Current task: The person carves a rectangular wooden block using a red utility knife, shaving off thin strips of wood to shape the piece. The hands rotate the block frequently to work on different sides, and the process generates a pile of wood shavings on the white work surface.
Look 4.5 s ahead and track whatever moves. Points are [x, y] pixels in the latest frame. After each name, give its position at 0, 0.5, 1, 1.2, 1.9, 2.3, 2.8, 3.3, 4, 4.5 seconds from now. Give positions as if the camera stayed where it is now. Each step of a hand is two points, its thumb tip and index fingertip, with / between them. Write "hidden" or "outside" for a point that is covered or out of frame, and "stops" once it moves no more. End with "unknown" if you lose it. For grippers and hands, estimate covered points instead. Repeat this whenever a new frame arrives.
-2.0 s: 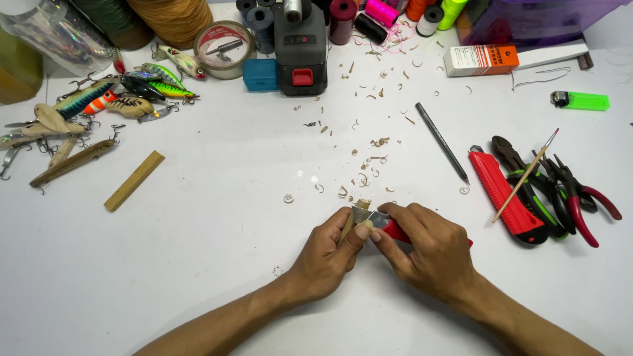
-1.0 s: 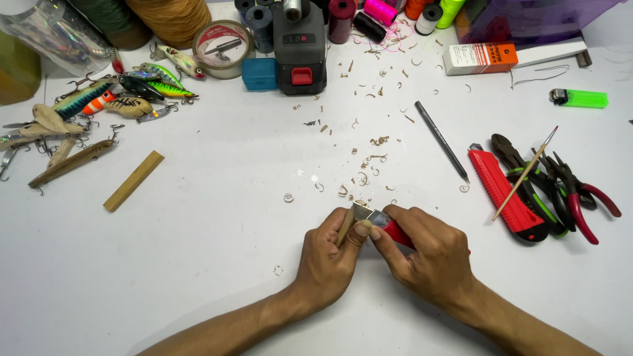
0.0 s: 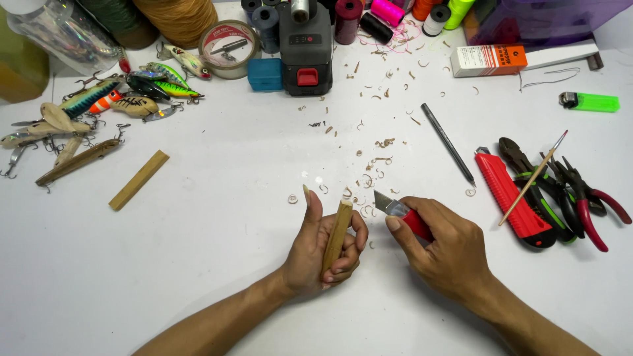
small wooden block: [337, 236] [347, 232] [350, 237] [351, 235] [349, 231] [348, 229] [350, 232] stops
red utility knife with silver tip: [414, 222] [404, 238] [402, 237] [402, 236] [402, 233] [402, 230] [401, 232] stops
left hand: [309, 194]/[357, 248] [390, 255]/[350, 246] [388, 253]/[377, 240] [375, 234]/[362, 242] [370, 229]/[373, 224] [369, 227]/[375, 222] [371, 232]/[377, 220] [370, 232]/[376, 216] [369, 231]/[369, 224] [368, 231]/[361, 236]
right hand: [393, 220]/[403, 207] [382, 240]/[389, 218] [379, 238]/[388, 216] [380, 237]/[388, 214] [380, 236]/[387, 210] [383, 233]/[388, 210] [381, 235]/[386, 210] [380, 236]/[385, 209] [378, 235]/[383, 209] [379, 236]/[387, 215]

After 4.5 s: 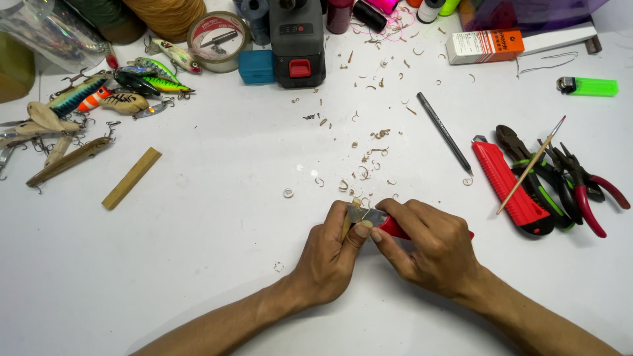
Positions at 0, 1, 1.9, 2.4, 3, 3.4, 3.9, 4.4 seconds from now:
left hand: [364, 223]/[358, 228] [368, 217]/[348, 240] [373, 234]/[371, 227] [371, 228]/[357, 241] [370, 224]/[357, 244] [368, 223]/[339, 244] [371, 219]/[350, 249] [389, 242]/[356, 240]
right hand: [376, 227]/[384, 207] [379, 228]/[384, 211] [377, 234]/[384, 212] [376, 231]/[386, 212] [374, 230]/[385, 215] [376, 230]/[386, 216] [379, 228]/[391, 229] [382, 228]/[390, 212]

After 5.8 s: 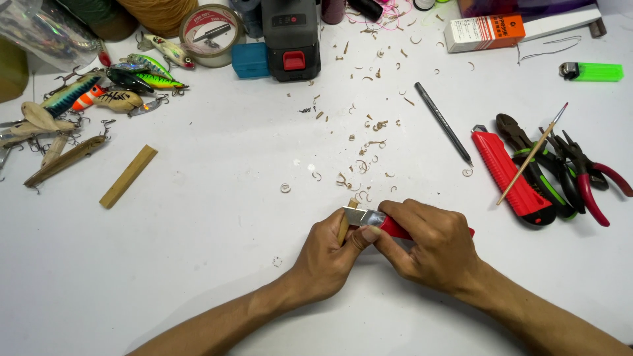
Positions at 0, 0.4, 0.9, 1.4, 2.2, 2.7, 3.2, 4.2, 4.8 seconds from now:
left hand: [375, 228]/[360, 239] [373, 224]/[361, 239] [374, 220]/[353, 242] [374, 222]/[359, 236] [365, 215]/[351, 231] [366, 219]/[356, 233] [372, 223]/[354, 236] [373, 214]/[359, 238] [389, 245]/[363, 238]
right hand: [368, 229]/[381, 213] [367, 228]/[384, 214] [372, 225]/[384, 212] [381, 227]/[385, 207] [375, 223]/[381, 201] [375, 223]/[385, 210] [379, 224]/[387, 210] [382, 221]/[392, 223] [376, 234]/[388, 217]

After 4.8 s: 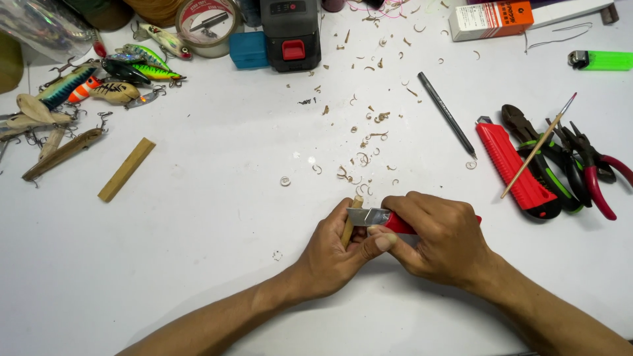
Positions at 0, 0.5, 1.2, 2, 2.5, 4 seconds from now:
red utility knife with silver tip: [399, 222] [400, 223] [410, 210] [398, 225] [406, 214] [404, 217]
left hand: [389, 239]/[364, 232] [380, 232]/[371, 234] [385, 243]/[355, 232] [386, 242]/[350, 242] [385, 232]/[345, 232] [371, 224]/[370, 214]
right hand: [376, 228]/[388, 211] [376, 227]/[389, 211] [385, 210]/[395, 200] [374, 229]/[386, 217] [384, 212]/[397, 211] [380, 224]/[391, 204]

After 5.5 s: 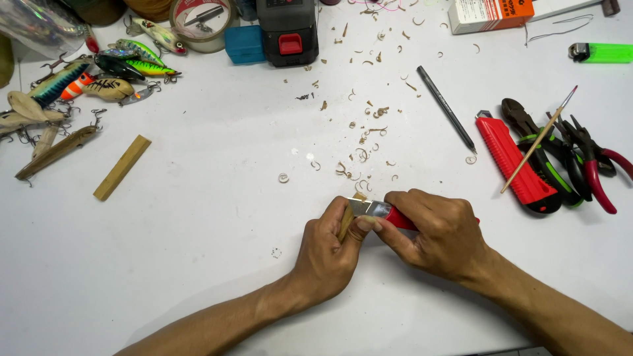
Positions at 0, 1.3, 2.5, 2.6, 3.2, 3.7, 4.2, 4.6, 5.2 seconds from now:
red utility knife with silver tip: [399, 217] [419, 194] [400, 221] [400, 221] [400, 222] [409, 207] [401, 220] stops
left hand: [367, 215]/[344, 236] [394, 238]/[344, 233] [392, 242]/[377, 226] [391, 240]/[370, 234] [374, 230]/[365, 239] [398, 250]/[349, 238] [391, 247]/[370, 230] [391, 243]/[375, 233] [382, 227]/[352, 240]
right hand: [373, 221]/[390, 207] [399, 194]/[409, 190] [376, 226]/[388, 206] [377, 225]/[390, 206] [376, 224]/[393, 213] [387, 207]/[403, 205] [378, 227]/[390, 206] [374, 229]/[387, 208] [373, 222]/[395, 212]

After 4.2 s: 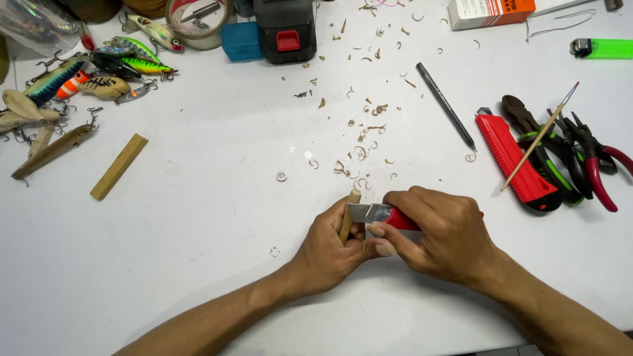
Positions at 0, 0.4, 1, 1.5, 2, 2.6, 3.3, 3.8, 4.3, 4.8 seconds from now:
left hand: [390, 246]/[368, 228] [389, 242]/[373, 231] [381, 226]/[350, 238] [392, 237]/[369, 226] [387, 233]/[367, 229] [378, 229]/[355, 240] [390, 238]/[373, 226] [391, 241]/[374, 234] [374, 230]/[352, 241] [380, 223]/[348, 240]
right hand: [377, 225]/[388, 204] [372, 227]/[386, 206] [371, 220]/[394, 210] [380, 221]/[392, 201] [375, 224]/[389, 207] [378, 221]/[393, 209] [380, 221]/[394, 205] [379, 226]/[393, 210] [378, 224]/[395, 212] [376, 218]/[400, 220]

